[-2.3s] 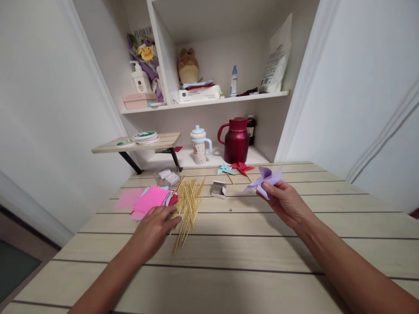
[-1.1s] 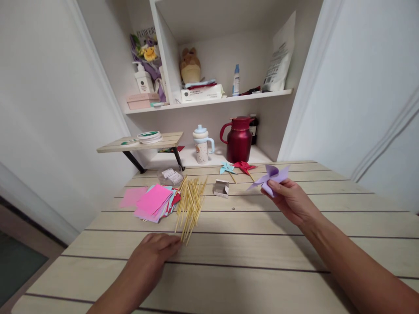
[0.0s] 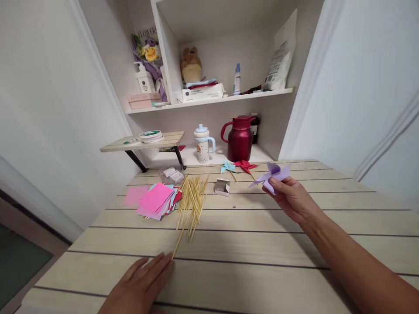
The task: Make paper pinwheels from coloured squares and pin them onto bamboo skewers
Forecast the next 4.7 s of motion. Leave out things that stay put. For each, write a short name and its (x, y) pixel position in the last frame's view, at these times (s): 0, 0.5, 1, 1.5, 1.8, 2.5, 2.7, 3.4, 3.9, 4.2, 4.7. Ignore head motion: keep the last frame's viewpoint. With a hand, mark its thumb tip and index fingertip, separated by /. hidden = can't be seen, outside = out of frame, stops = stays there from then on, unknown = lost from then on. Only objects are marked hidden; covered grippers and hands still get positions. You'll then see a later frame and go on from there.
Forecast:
purple paper pinwheel: (272, 177) (273, 177) (273, 176) (272, 175) (280, 168) (260, 174) (259, 175) (260, 175) (276, 171) (272, 172) (270, 176)
bamboo skewer: (179, 242) (169, 242) (165, 242) (184, 212) (250, 217) (260, 224) (259, 228) (259, 229) (226, 200) (219, 195) (217, 195)
left hand: (159, 310)/(177, 264) (161, 250)/(165, 240) (146, 252)/(157, 253) (187, 214)/(186, 217) (254, 214)/(253, 220) (264, 220)/(263, 226) (260, 218)/(260, 219) (264, 220)/(268, 230) (226, 197)/(228, 195) (217, 192)/(219, 189) (215, 191)/(217, 189)
right hand: (269, 179)/(272, 178) (271, 178)/(274, 178) (271, 178)/(274, 176) (271, 178)/(275, 176) (280, 171)/(282, 172) (261, 176)/(261, 180) (259, 177)/(260, 181) (261, 177)/(260, 180) (276, 172)/(275, 175) (272, 174)/(273, 178) (269, 176)/(271, 181)

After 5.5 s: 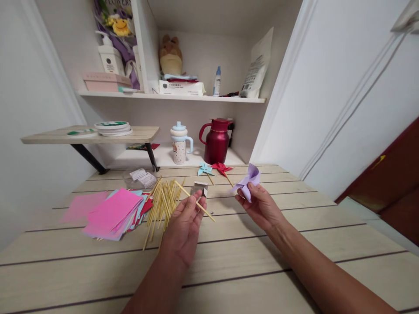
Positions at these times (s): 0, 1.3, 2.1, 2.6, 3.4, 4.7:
purple paper pinwheel: (247, 181) (233, 184) (241, 179) (275, 165) (287, 162) (272, 167)
bamboo skewer: (194, 201) (236, 233) (254, 226) (264, 221) (256, 280) (229, 263)
left hand: (194, 198)/(196, 196) (239, 232)/(245, 240) (243, 233)/(238, 233) (230, 229)/(237, 221) (244, 258)/(251, 265) (217, 260)/(218, 266)
right hand: (247, 184)/(248, 187) (238, 185)/(236, 189) (243, 182)/(244, 188) (273, 168)/(273, 172) (287, 166)/(285, 171) (274, 171)/(274, 174)

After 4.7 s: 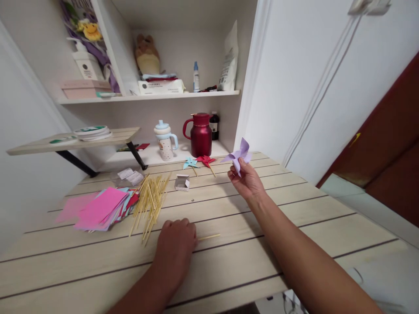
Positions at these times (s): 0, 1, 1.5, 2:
purple paper pinwheel: (237, 155) (217, 167) (208, 171) (215, 166)
bamboo skewer: (200, 239) (190, 211) (203, 205) (185, 205)
left hand: (191, 238)/(193, 243) (195, 206)/(195, 215) (202, 211)/(203, 216) (188, 205)/(194, 207)
right hand: (238, 159)/(240, 162) (218, 168)/(219, 171) (209, 172)/(210, 176) (216, 167)/(217, 170)

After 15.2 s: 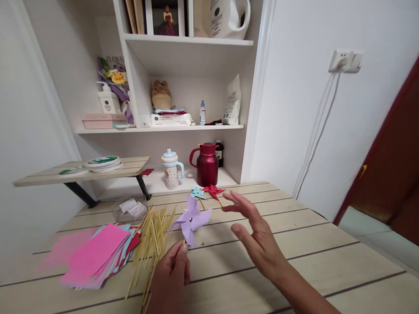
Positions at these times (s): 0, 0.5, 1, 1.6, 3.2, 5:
purple paper pinwheel: (191, 220) (180, 204) (190, 210) (196, 202) (191, 205) (225, 187)
bamboo skewer: (185, 244) (187, 235) (201, 241) (205, 230) (202, 230) (235, 195)
left hand: (192, 243)/(192, 269) (191, 224)/(192, 223) (202, 228)/(212, 231) unknown
right hand: (233, 223)/(233, 194) (200, 250)/(197, 243) (201, 254)/(203, 249) (205, 242)/(207, 242) (205, 238)/(207, 241) (240, 199)/(244, 197)

